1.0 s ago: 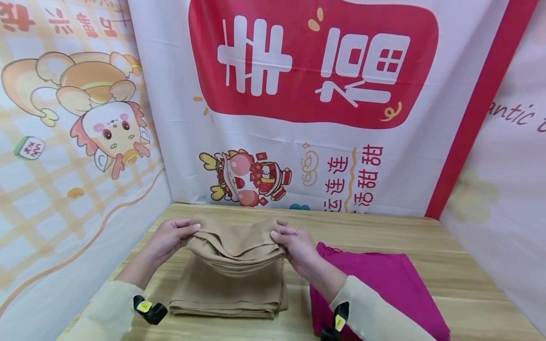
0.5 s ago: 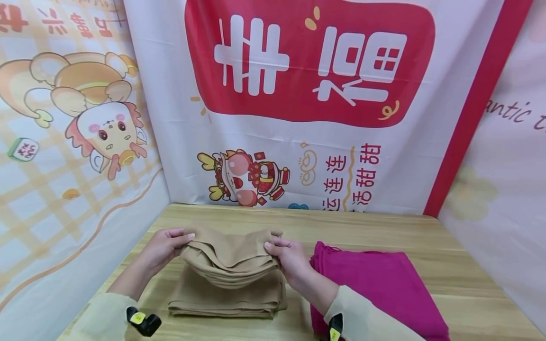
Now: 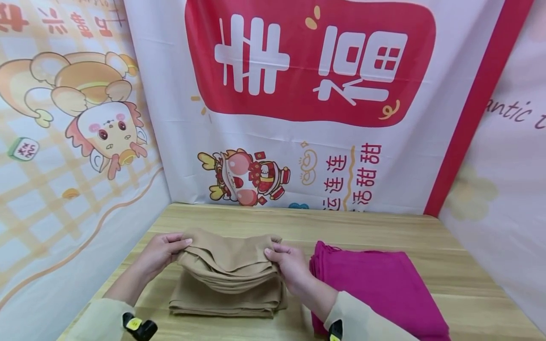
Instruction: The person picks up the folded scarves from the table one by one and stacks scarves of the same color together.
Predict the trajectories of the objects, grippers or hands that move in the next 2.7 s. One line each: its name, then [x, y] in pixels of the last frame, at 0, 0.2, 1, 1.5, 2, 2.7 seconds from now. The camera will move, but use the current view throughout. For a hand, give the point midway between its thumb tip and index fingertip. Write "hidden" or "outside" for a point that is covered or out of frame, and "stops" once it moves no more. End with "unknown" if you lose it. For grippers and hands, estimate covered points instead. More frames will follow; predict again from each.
folded tan scarf: [229, 260] [229, 261] [229, 267] [228, 270] [227, 272] hidden
left hand: [191, 238] [190, 239] [189, 256] [186, 266] [182, 274] unknown
right hand: [261, 246] [261, 248] [263, 262] [263, 271] [264, 276] unknown

